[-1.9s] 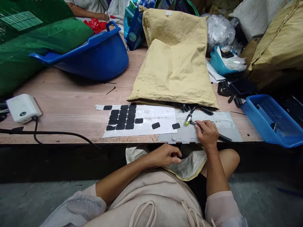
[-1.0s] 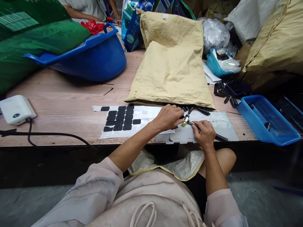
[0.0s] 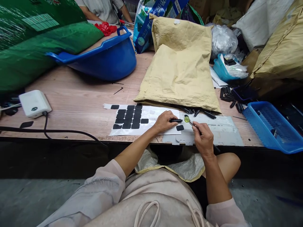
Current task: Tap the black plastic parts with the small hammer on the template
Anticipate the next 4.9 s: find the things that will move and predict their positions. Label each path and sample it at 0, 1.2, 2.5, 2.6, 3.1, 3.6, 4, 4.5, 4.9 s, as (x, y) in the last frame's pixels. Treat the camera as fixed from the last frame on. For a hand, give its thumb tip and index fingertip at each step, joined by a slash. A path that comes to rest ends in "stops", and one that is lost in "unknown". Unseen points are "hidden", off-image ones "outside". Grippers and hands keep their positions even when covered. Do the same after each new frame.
small hammer with yellow tip: (195, 126) (200, 127) (200, 126) (201, 127) (200, 127) (201, 126) (191, 125) (195, 124) (202, 127)
black plastic part: hidden (187, 111) (189, 110) (189, 110) (182, 114) (180, 119) stops
left hand: (177, 123)/(178, 120) (176, 122)/(176, 120) (190, 112)/(187, 110) (191, 110)/(187, 109) (181, 117)/(181, 113) (180, 121)/(180, 119) stops
right hand: (195, 126)/(192, 121) (199, 126)/(196, 123) (199, 126)/(197, 123) (199, 126)/(197, 123) (199, 126)/(197, 123) (200, 124)/(197, 122) (192, 124)/(187, 119) (196, 125)/(191, 119) (201, 126)/(199, 123)

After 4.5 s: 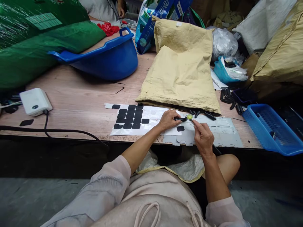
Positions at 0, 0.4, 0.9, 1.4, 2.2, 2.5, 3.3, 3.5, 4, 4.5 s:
small hammer with yellow tip: (196, 125) (202, 128) (202, 128) (202, 128) (202, 128) (202, 128) (194, 125) (200, 125) (203, 128) (202, 127)
black plastic part: (180, 119) (180, 119) (189, 158) hidden hidden hidden hidden hidden hidden hidden
black plastic part: hidden hidden (191, 112) (191, 112) (187, 112) (183, 119) stops
left hand: (180, 121)/(180, 120) (180, 122)/(180, 119) (186, 158)/(187, 156) (187, 153)/(188, 152) (185, 115)/(185, 112) (182, 122)/(183, 119) (184, 121)/(185, 119) stops
right hand: (196, 126)/(191, 120) (201, 127)/(198, 124) (201, 127)/(199, 124) (201, 127)/(199, 124) (201, 127)/(199, 124) (200, 127)/(199, 124) (195, 124)/(191, 119) (198, 124)/(194, 119) (203, 127)/(199, 123) (201, 126)/(198, 123)

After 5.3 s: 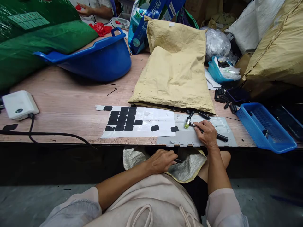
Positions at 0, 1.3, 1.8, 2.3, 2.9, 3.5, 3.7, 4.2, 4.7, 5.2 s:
small hammer with yellow tip: (198, 127) (198, 129) (197, 128) (197, 129) (197, 129) (196, 128) (193, 127) (186, 125) (194, 124) (201, 129)
black plastic part: hidden (176, 124) (176, 122) (175, 121) (176, 121) (175, 121) (175, 121) (173, 120) (176, 120) (182, 135)
left hand: (175, 162)/(174, 160) (175, 127)/(175, 123) (176, 124)/(176, 121) (174, 123)/(174, 120) (173, 123)/(174, 120) (174, 123)/(174, 119) (174, 123)/(174, 120) (175, 124)/(175, 121) (174, 124)/(174, 122) (179, 136)/(180, 135)
right hand: (196, 126)/(193, 124) (195, 127)/(192, 124) (195, 127)/(193, 124) (196, 127)/(193, 126) (196, 128)/(193, 125) (196, 127)/(193, 125) (193, 128)/(189, 123) (186, 126)/(179, 119) (193, 126)/(187, 118) (200, 128)/(196, 125)

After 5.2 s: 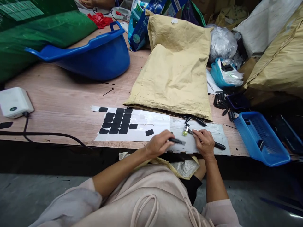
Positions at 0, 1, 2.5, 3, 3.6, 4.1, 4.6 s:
small hammer with yellow tip: (196, 135) (197, 135) (198, 137) (197, 137) (190, 130) (188, 127) (197, 130)
black plastic part: (201, 122) (201, 122) (174, 124) stops
left hand: (173, 142)/(174, 140) (168, 171)/(163, 170) (174, 127)/(175, 123) (173, 127)/(173, 121) (176, 126)/(174, 123) (176, 126)/(174, 123) (173, 128)/(174, 123)
right hand: (196, 134)/(192, 130) (196, 135)/(193, 131) (196, 137)/(194, 134) (194, 137)/(193, 133) (189, 128)/(187, 124) (185, 127)/(182, 122) (196, 129)/(194, 124)

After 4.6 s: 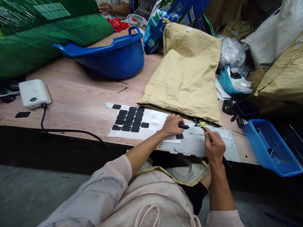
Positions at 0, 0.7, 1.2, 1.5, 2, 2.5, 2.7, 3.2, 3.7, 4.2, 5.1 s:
small hammer with yellow tip: (208, 134) (212, 139) (212, 138) (212, 139) (212, 140) (214, 143) (212, 139) (212, 140) (212, 139) (212, 139) (198, 133)
left hand: (182, 130)/(183, 125) (186, 131)/(186, 129) (170, 163)/(172, 157) (180, 179)/(183, 175) (179, 127)/(180, 120) (216, 150)/(223, 141) (177, 118)/(179, 119) (179, 109)/(176, 109) (178, 125)/(178, 124) (182, 130)/(182, 128) (181, 128)/(182, 127)
right hand: (207, 132)/(205, 127) (209, 138)/(208, 135) (209, 138)/(208, 135) (209, 138)/(208, 135) (209, 138)/(208, 135) (210, 138)/(209, 135) (210, 138)/(208, 135) (209, 138)/(208, 135) (210, 138)/(208, 135) (210, 137)/(207, 133) (194, 132)/(191, 125)

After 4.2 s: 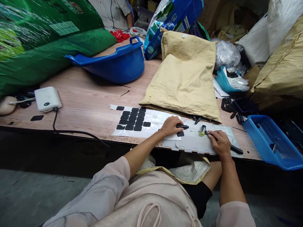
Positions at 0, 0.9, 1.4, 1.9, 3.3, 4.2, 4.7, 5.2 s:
small hammer with yellow tip: (213, 136) (198, 130) (206, 133) (206, 135) (206, 136) (207, 135) (199, 128) (197, 128)
black plastic part: (182, 126) (182, 125) (182, 125) (188, 149) hidden hidden hidden hidden
black plastic part: hidden hidden hidden (195, 119) (198, 120) (181, 123) stops
left hand: (182, 129)/(182, 126) (181, 127)/(183, 126) (181, 127)/(182, 126) (186, 152)/(188, 149) (193, 117)/(196, 118) (181, 126)/(182, 122) stops
right hand: (210, 134)/(208, 131) (194, 130)/(190, 123) (203, 133)/(200, 129) (203, 133)/(201, 131) (203, 134)/(201, 131) (204, 134)/(202, 131) (198, 127)/(194, 121) (194, 127)/(189, 121)

